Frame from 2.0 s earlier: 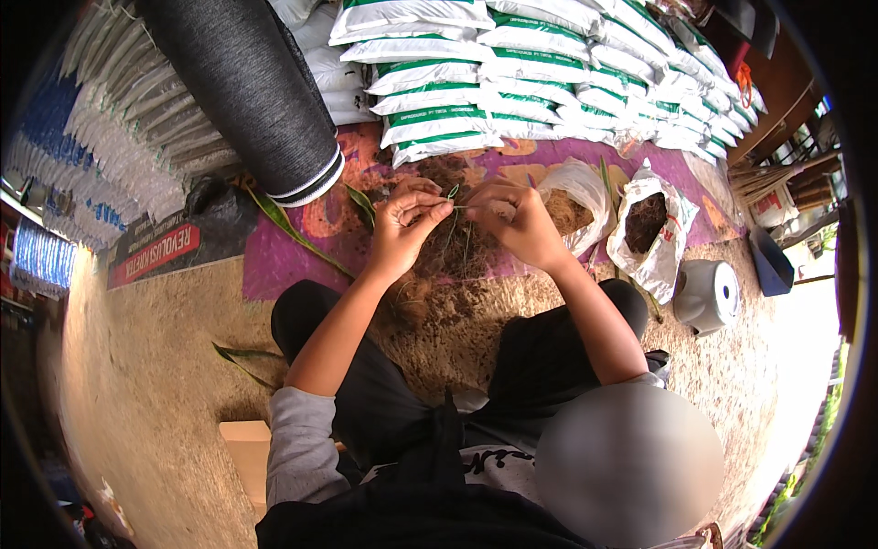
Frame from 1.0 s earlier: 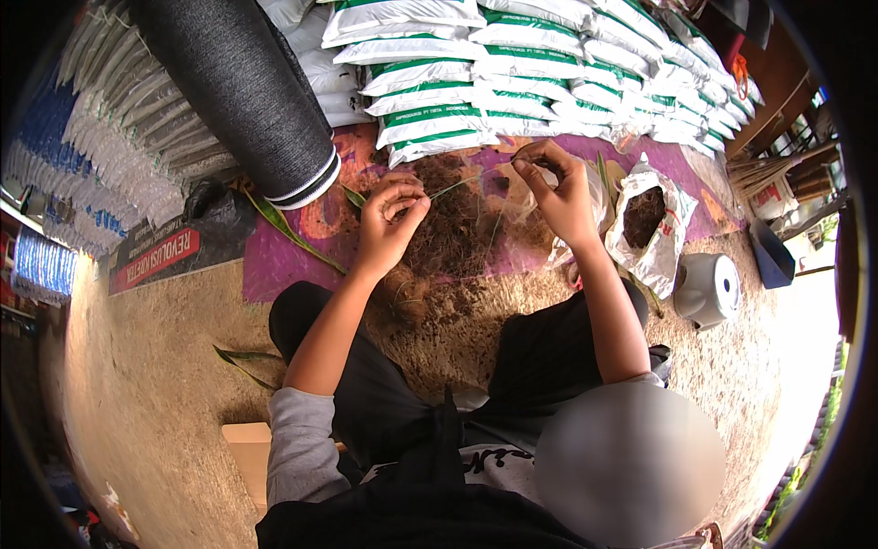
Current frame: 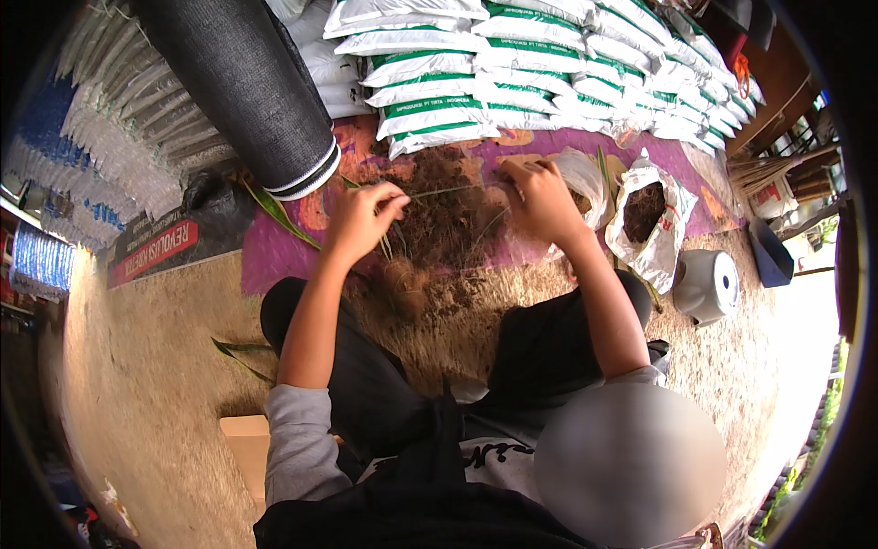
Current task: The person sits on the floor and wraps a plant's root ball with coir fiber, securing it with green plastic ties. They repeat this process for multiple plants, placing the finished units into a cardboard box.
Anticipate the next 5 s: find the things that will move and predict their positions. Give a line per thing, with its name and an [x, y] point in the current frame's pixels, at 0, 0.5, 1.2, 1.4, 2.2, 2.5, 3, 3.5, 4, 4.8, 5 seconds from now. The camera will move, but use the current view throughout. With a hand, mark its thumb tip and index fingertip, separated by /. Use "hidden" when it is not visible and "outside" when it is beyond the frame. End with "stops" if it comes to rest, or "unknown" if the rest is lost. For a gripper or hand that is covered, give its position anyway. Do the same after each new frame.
snake plant with coir-wrapped root ball: [403, 285] [403, 285] [403, 285] [403, 285] [406, 284] [415, 281] [419, 281] [408, 221] [333, 195] [391, 217] [391, 218]
green plastic tie: [446, 191] [472, 205] [443, 223] [448, 200] [557, 216] [560, 203] [569, 207] [544, 187] [513, 192] [385, 239] [395, 240]
left hand: [403, 198]/[401, 199] [298, 223]/[294, 225] [435, 221]/[428, 221] [408, 219]/[401, 219] [413, 291]/[382, 299] [424, 289]/[384, 294] [423, 286]/[385, 299] [386, 238]/[393, 238] [342, 204]/[342, 185] [378, 211]/[393, 207] [382, 212]/[394, 209]
right hand: [509, 184]/[507, 174] [654, 177]/[650, 164] [457, 228]/[458, 224] [501, 190]/[500, 187] [611, 179]/[612, 179] [608, 183]/[608, 184] [606, 189]/[607, 188] [553, 157]/[557, 155] [545, 182]/[545, 174] [403, 228]/[397, 218] [407, 236]/[399, 226]

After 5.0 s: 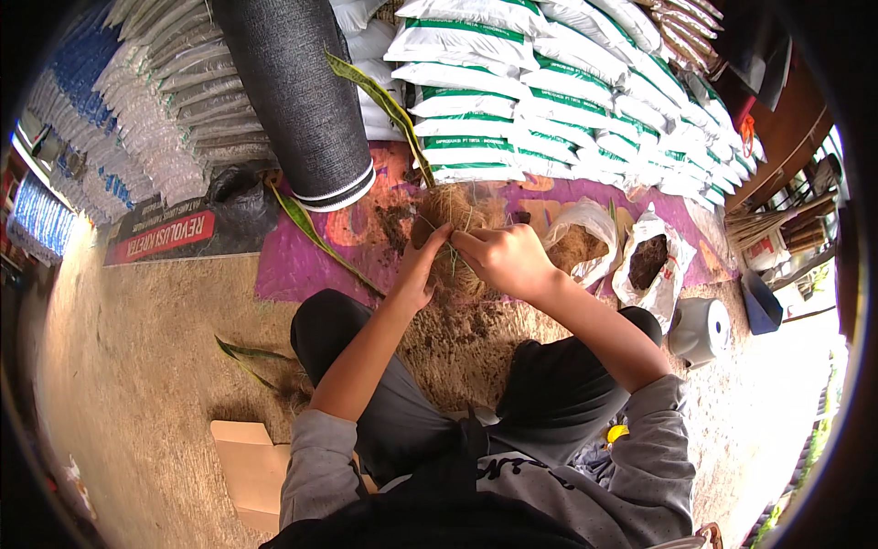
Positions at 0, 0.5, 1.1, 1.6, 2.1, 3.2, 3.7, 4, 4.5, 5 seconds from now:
snake plant with coir-wrapped root ball: [453, 233] [450, 221] [429, 217] [418, 212] [452, 231] [469, 246] [476, 241] [471, 242] [461, 253] [460, 226]
green plastic tie: [453, 254] [451, 244] [463, 275] [462, 275] [453, 268] [459, 277] [466, 272] [469, 216] [460, 240] [453, 234]
left hand: [442, 227]/[447, 227] [444, 217]/[445, 215] [403, 201]/[413, 196] [390, 195]/[402, 189] [424, 213]/[434, 210] [444, 226]/[447, 223] [464, 228]/[463, 223] [462, 225]/[460, 227] [451, 217]/[449, 220] [448, 217]/[450, 220]
right hand: [470, 251]/[465, 241] [472, 266]/[470, 256] [483, 300]/[480, 305] [501, 307]/[502, 316] [490, 261]/[487, 271] [512, 206]/[510, 207] [503, 151]/[498, 154] [478, 162]/[475, 157] [464, 211]/[453, 204] [456, 255]/[452, 250]

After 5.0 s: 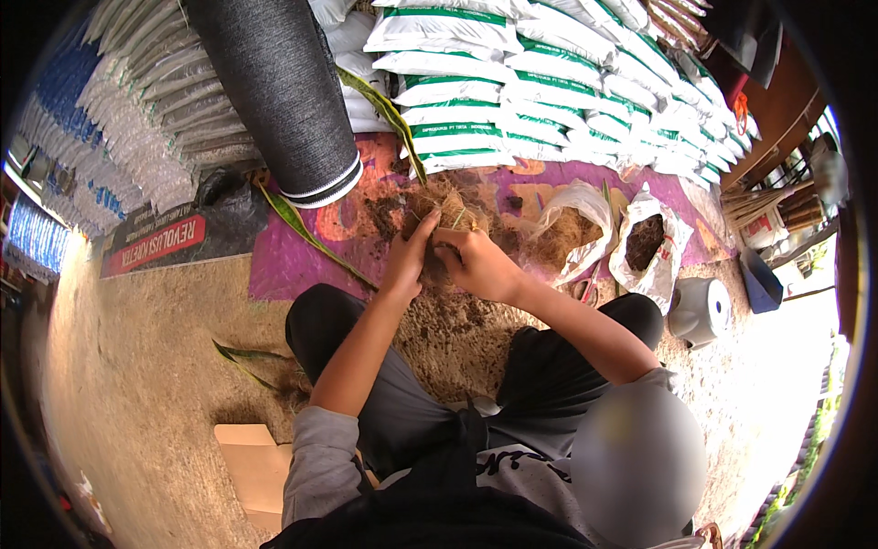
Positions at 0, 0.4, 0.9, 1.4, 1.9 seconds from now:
snake plant with coir-wrapped root ball: [446, 222] [443, 214] [420, 216] [392, 205] [389, 206]
green plastic tie: [439, 231] [438, 234] [442, 256] [452, 265] [445, 269]
left hand: [433, 213]/[436, 215] [437, 215]/[442, 224] [399, 195]/[400, 193] [371, 187]/[368, 181] [369, 190]/[366, 188]
right hand: [443, 252]/[439, 247] [444, 254]/[439, 250] [464, 289]/[459, 286] [495, 291]/[503, 309] [482, 297]/[490, 317]

